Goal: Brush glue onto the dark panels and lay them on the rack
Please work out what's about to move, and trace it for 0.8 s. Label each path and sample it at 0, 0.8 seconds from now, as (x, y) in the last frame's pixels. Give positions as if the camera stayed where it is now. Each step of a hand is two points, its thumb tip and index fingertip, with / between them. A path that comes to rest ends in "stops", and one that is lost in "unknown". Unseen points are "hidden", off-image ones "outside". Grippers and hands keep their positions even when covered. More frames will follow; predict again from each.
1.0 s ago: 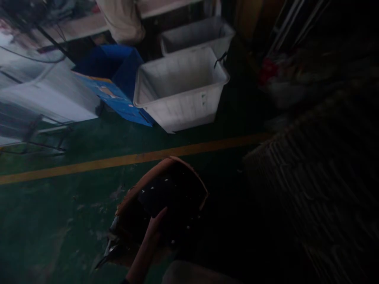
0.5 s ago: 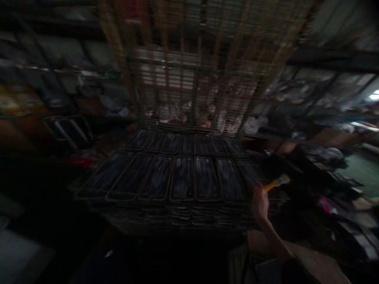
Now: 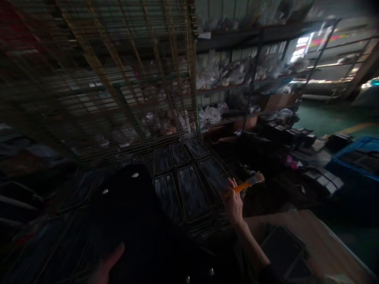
yellow-handled glue brush: (246, 184) (263, 189)
stack of dark panels: (127, 221) (227, 156)
left hand: (127, 233)/(130, 224) (216, 151)/(220, 145)
right hand: (224, 192)/(224, 188) (241, 188)/(245, 187)

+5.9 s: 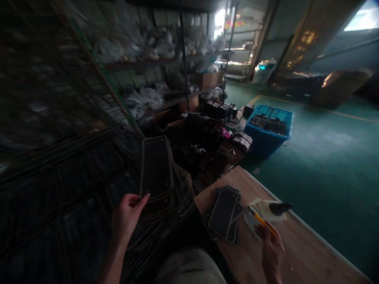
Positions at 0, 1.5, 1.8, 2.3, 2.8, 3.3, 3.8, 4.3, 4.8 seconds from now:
yellow-handled glue brush: (261, 222) (145, 147) (146, 170) (139, 173) (139, 143) (130, 147) (141, 195) (144, 143) (160, 187)
right hand: (265, 225)/(265, 220) (151, 150)/(147, 149) (152, 170)/(149, 169) (144, 166)/(144, 167) (143, 144)/(140, 143) (137, 149)/(136, 148) (147, 184)/(146, 186) (151, 144)/(149, 143) (170, 178)/(162, 180)

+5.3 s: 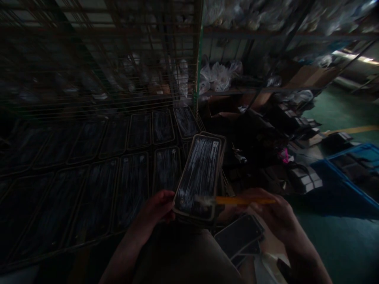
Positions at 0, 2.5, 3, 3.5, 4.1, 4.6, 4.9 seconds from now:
yellow-handled glue brush: (228, 201) hidden (228, 160) (220, 143) (195, 208) (218, 144) (206, 152)
dark panel with light trim: hidden (193, 161) (193, 161) (197, 170) (200, 174) stops

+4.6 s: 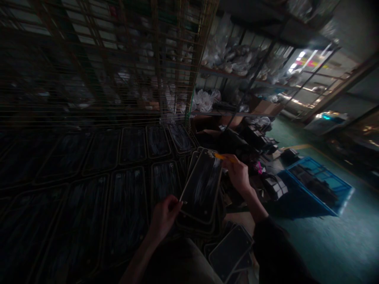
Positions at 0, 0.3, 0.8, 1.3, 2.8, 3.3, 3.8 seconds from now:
yellow-handled glue brush: (219, 156) (209, 164) (210, 198) (214, 165) (211, 171) (227, 185) (230, 171)
right hand: (226, 159)/(222, 156) (214, 169)/(210, 166) (225, 188)/(219, 191) (222, 171)/(218, 168) (225, 166)/(220, 168) (239, 190)/(234, 187) (243, 171)/(237, 171)

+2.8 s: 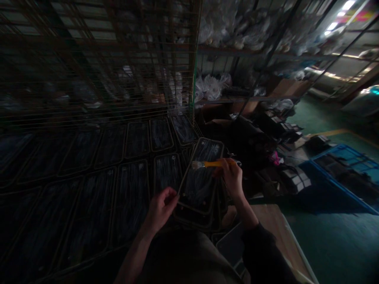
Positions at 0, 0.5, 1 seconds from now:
yellow-handled glue brush: (209, 164) (226, 180) (231, 164)
right hand: (225, 159)/(220, 161) (239, 185)/(235, 182) (246, 164)/(240, 164)

